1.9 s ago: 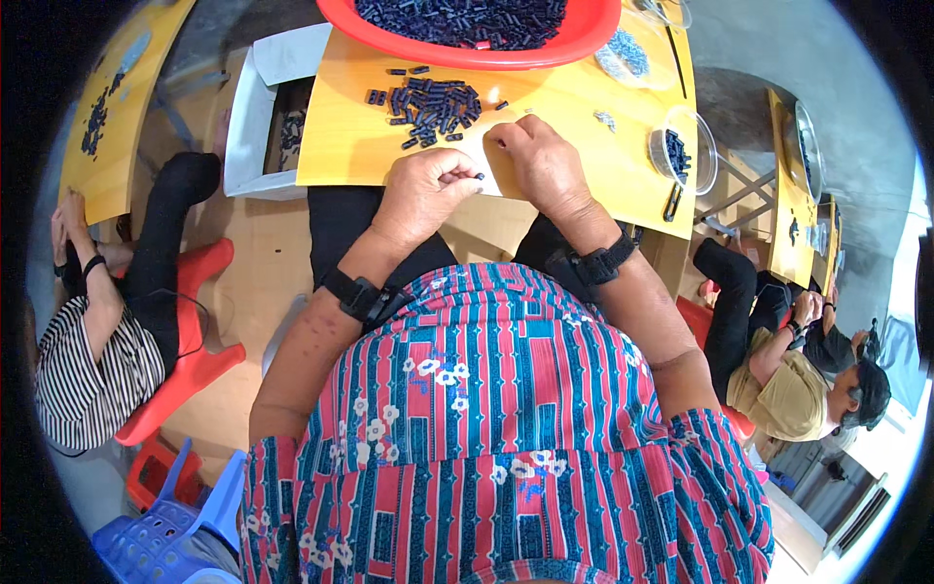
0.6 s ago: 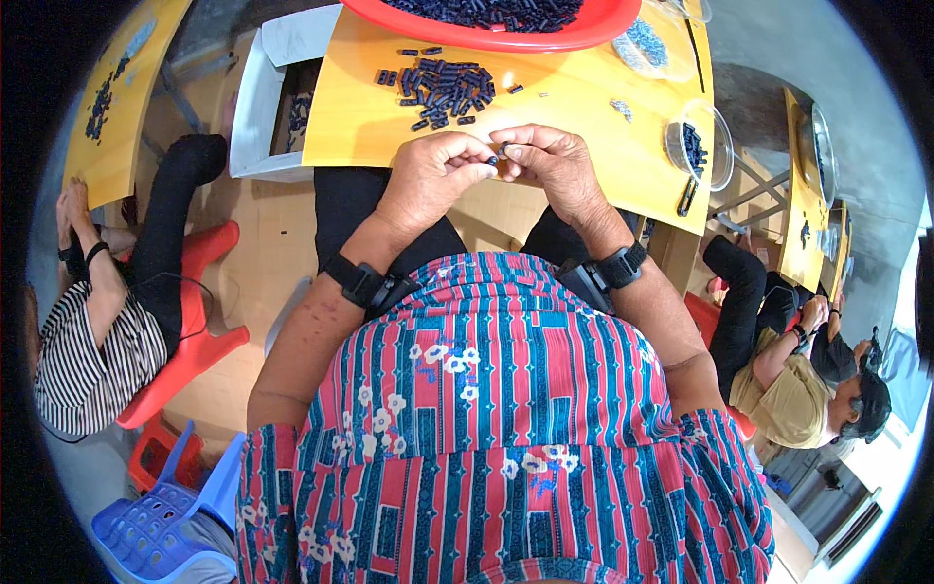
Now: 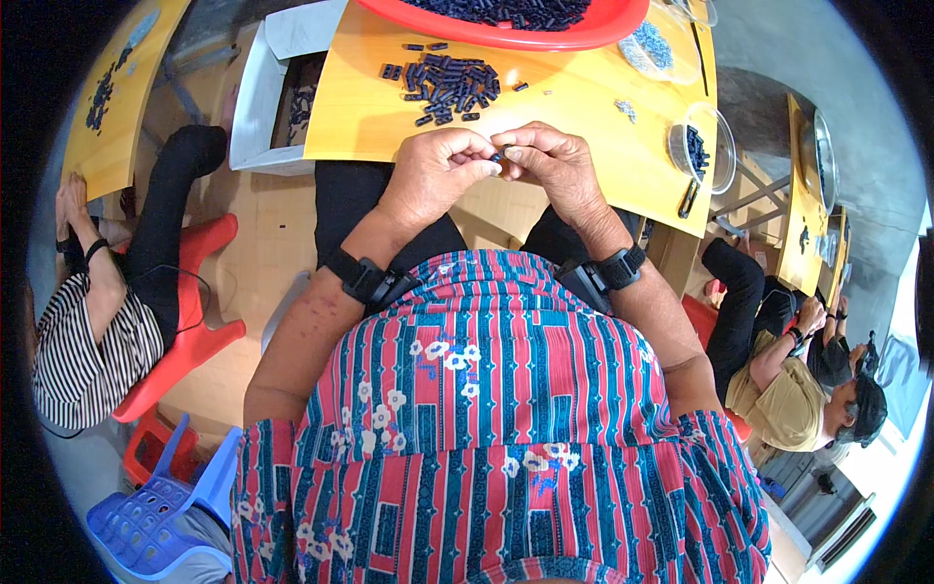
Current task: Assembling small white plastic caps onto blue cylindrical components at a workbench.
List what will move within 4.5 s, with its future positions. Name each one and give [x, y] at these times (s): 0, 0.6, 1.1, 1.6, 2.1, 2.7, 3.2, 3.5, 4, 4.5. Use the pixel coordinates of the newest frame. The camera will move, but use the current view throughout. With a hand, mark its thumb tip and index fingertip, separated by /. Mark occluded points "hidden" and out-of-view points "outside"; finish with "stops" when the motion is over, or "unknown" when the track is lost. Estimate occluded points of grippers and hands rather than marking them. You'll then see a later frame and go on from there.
dark blue cylindrical component: [496, 156] [496, 156] [497, 153] [497, 152] [496, 152] [516, 157] [507, 155] hidden hidden hidden
left hand: [488, 166]/[490, 159] [492, 165]/[489, 158] [493, 162]/[492, 157] [488, 160]/[490, 155] [488, 160]/[488, 158] [507, 162]/[505, 154] [505, 159]/[506, 152] [504, 163]/[504, 157] [502, 192]/[499, 187] [495, 194]/[489, 187]
right hand: [509, 148]/[493, 141] [511, 155]/[493, 143] [508, 151]/[492, 138] [508, 149]/[491, 137] [505, 152]/[488, 137] [532, 132]/[523, 139] [518, 149]/[520, 150] [510, 154]/[516, 155] [506, 189]/[523, 193] [493, 191]/[516, 195]

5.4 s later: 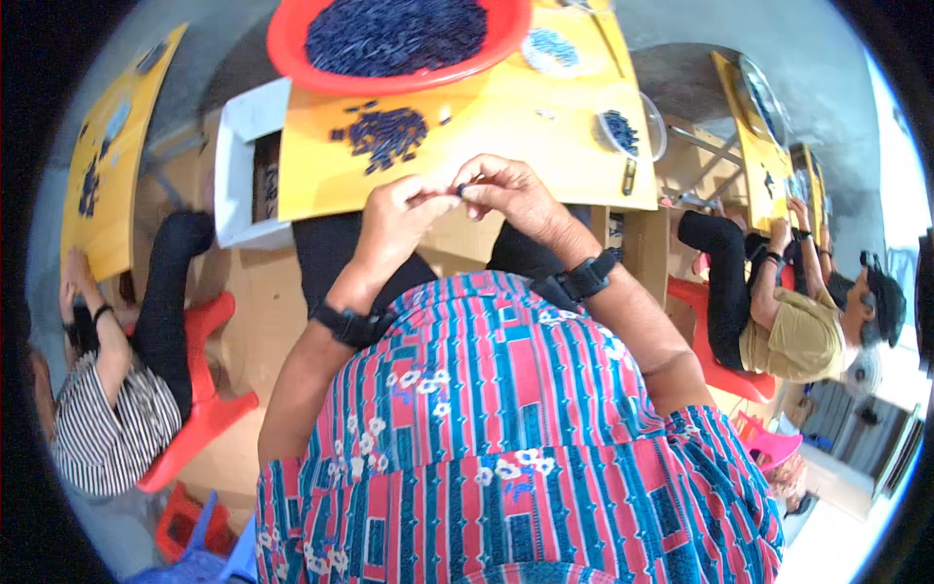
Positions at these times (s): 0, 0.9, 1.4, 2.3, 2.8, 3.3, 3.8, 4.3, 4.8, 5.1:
dark blue cylindrical component: hidden hidden hidden [442, 139] [461, 153] [470, 186] [462, 182] stops
left hand: [447, 202]/[443, 199] [417, 244]/[414, 239] [429, 252]/[426, 248] [429, 254]/[427, 249] [428, 250]/[426, 246] [462, 208]/[463, 178] [459, 187]/[450, 181] [460, 185]/[459, 183] stops
right hand: [463, 190]/[455, 187] [520, 133]/[516, 125] [488, 126]/[480, 119] [460, 148]/[457, 143] [477, 156]/[475, 153] [487, 188]/[480, 180] [477, 184]/[473, 176] [481, 178]/[469, 167] [470, 181]/[465, 179] [469, 183]/[466, 178]

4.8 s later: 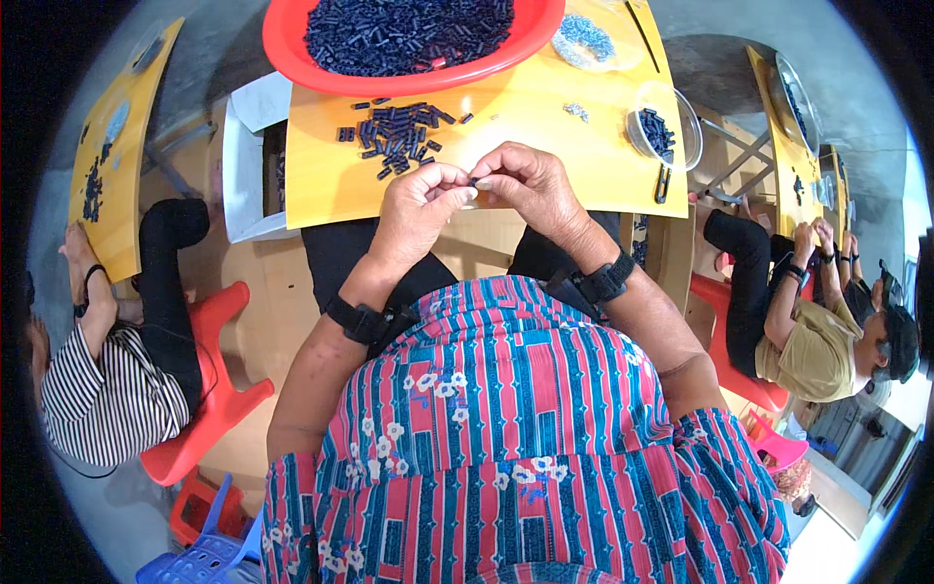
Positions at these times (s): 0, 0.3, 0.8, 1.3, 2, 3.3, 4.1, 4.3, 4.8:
right hand: [480, 181]/[475, 179] [479, 183]/[476, 179] [505, 125]/[500, 120] [499, 142]/[504, 141] [490, 175]/[483, 163] [483, 195]/[471, 180] [491, 176]/[483, 167] [493, 177]/[484, 172] [496, 180]/[486, 177]

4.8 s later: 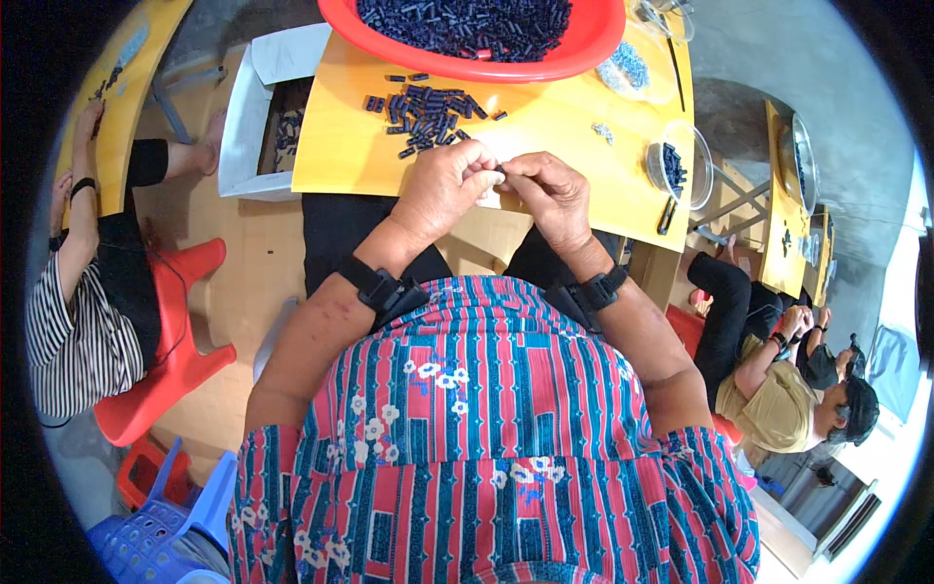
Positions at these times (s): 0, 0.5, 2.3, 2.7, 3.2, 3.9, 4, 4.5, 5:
small dark insert with pale tip: [499, 115] [504, 120] [509, 167] [509, 169] [507, 171] hidden hidden hidden hidden
right hand: [514, 176]/[506, 171] [511, 125]/[507, 110] [513, 166]/[519, 154] [513, 167]/[520, 154] [512, 168]/[514, 154] [509, 170]/[504, 161] [508, 170]/[504, 161] [506, 165]/[505, 153] [512, 160]/[505, 149]

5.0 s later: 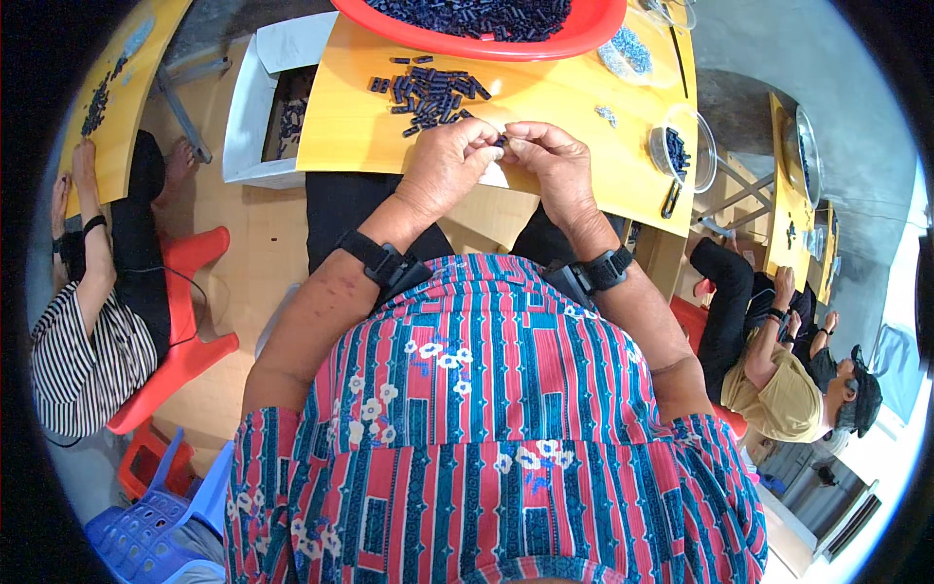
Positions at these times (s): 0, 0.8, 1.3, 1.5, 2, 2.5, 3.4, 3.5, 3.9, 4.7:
dark blue cylindrical component: [499, 142] [505, 152] hidden hidden hidden [509, 175] [504, 166] [503, 167] hidden hidden
left hand: [496, 150]/[492, 145] [502, 163]/[496, 156] [506, 169]/[500, 161] [506, 172]/[500, 166] [496, 199]/[496, 189] [502, 179]/[495, 169] [501, 173]/[496, 167] [501, 174]/[497, 167] [500, 177]/[497, 170] [500, 194]/[495, 189]
right hand: [514, 141]/[508, 130] [508, 143]/[507, 141] [507, 164]/[514, 160] [506, 169]/[514, 164] [501, 198]/[522, 198] [523, 175]/[512, 168] [511, 162]/[505, 159] [512, 163]/[505, 160] [507, 169]/[506, 167] [504, 192]/[516, 189]

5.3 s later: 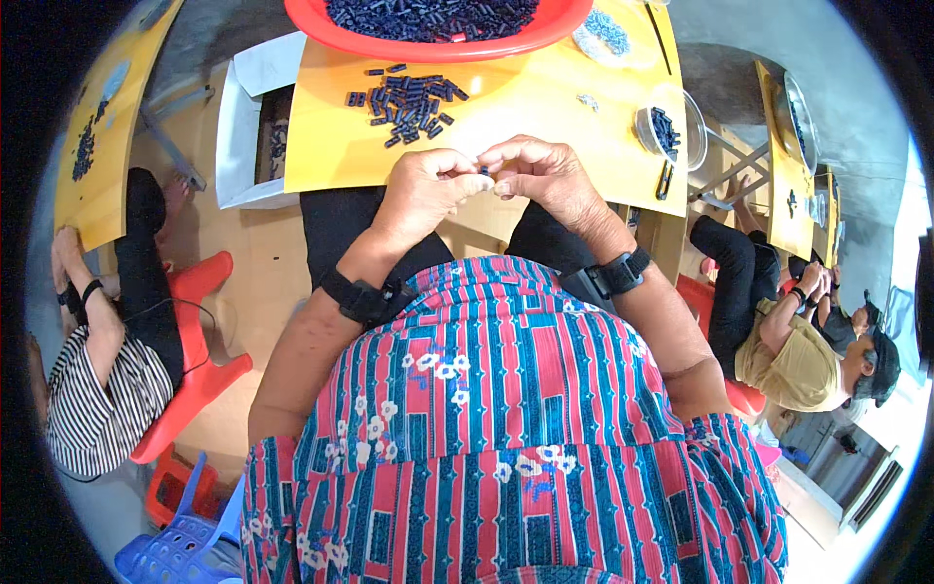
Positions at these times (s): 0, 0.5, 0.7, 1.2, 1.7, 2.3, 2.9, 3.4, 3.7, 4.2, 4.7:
dark blue cylindrical component: [485, 172] [479, 171] [485, 172] [485, 169] [481, 170] [580, 133] [652, 114] hidden hidden hidden hidden
left hand: [485, 179]/[479, 182] [481, 179]/[476, 185] [481, 177]/[481, 182] [473, 172]/[481, 173] [471, 172]/[480, 175] [464, 187]/[472, 184] [429, 199]/[434, 193] [370, 155]/[367, 144] [347, 162]/[345, 147] [360, 186]/[356, 170] [388, 196]/[384, 174]
right hand: [496, 186]/[481, 160] [487, 189]/[477, 165] [486, 187]/[482, 165] [491, 182]/[480, 156] [487, 186]/[479, 159] [562, 146]/[574, 124] [650, 128]/[655, 115] [579, 99]/[573, 89] [589, 46]/[580, 33] [532, 68]/[505, 55] [513, 75]/[477, 72]

